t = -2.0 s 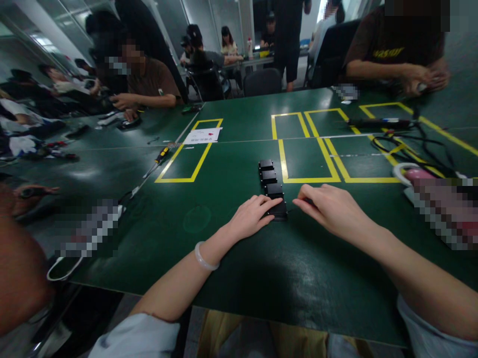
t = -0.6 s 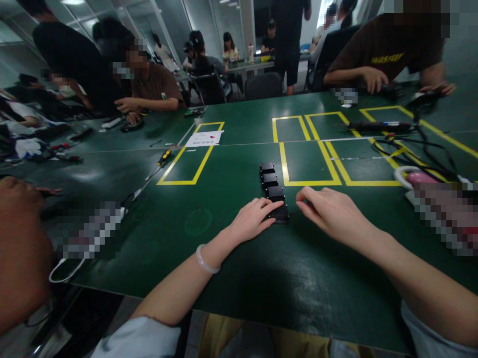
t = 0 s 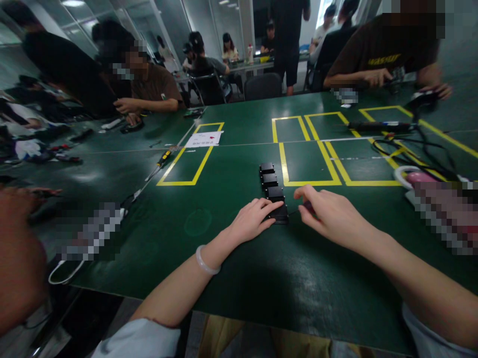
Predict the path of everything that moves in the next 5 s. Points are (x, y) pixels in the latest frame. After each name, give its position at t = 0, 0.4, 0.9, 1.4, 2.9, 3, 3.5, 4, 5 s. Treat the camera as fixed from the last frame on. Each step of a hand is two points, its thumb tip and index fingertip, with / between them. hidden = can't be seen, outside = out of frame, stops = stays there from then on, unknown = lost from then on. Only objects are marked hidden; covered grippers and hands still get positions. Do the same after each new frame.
right hand: (300, 207)/(297, 200) (300, 207)/(298, 201) (301, 207)/(297, 199) (300, 207)/(297, 199) (298, 207)/(302, 208) (301, 206)/(300, 204) (300, 205)/(302, 206) (301, 205)/(298, 200) (300, 208)/(299, 202)

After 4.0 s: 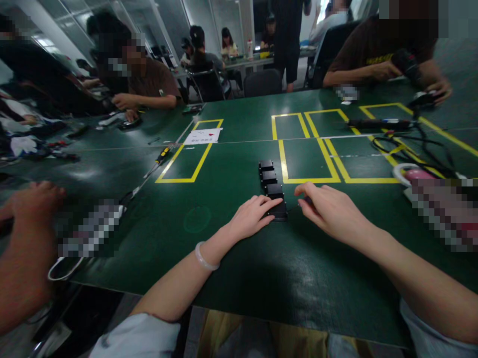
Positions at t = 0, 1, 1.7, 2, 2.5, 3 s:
right hand: (300, 202)/(297, 197) (299, 205)/(298, 199) (300, 202)/(300, 200) (298, 204)/(305, 206) (301, 202)/(302, 201) (301, 202)/(300, 199)

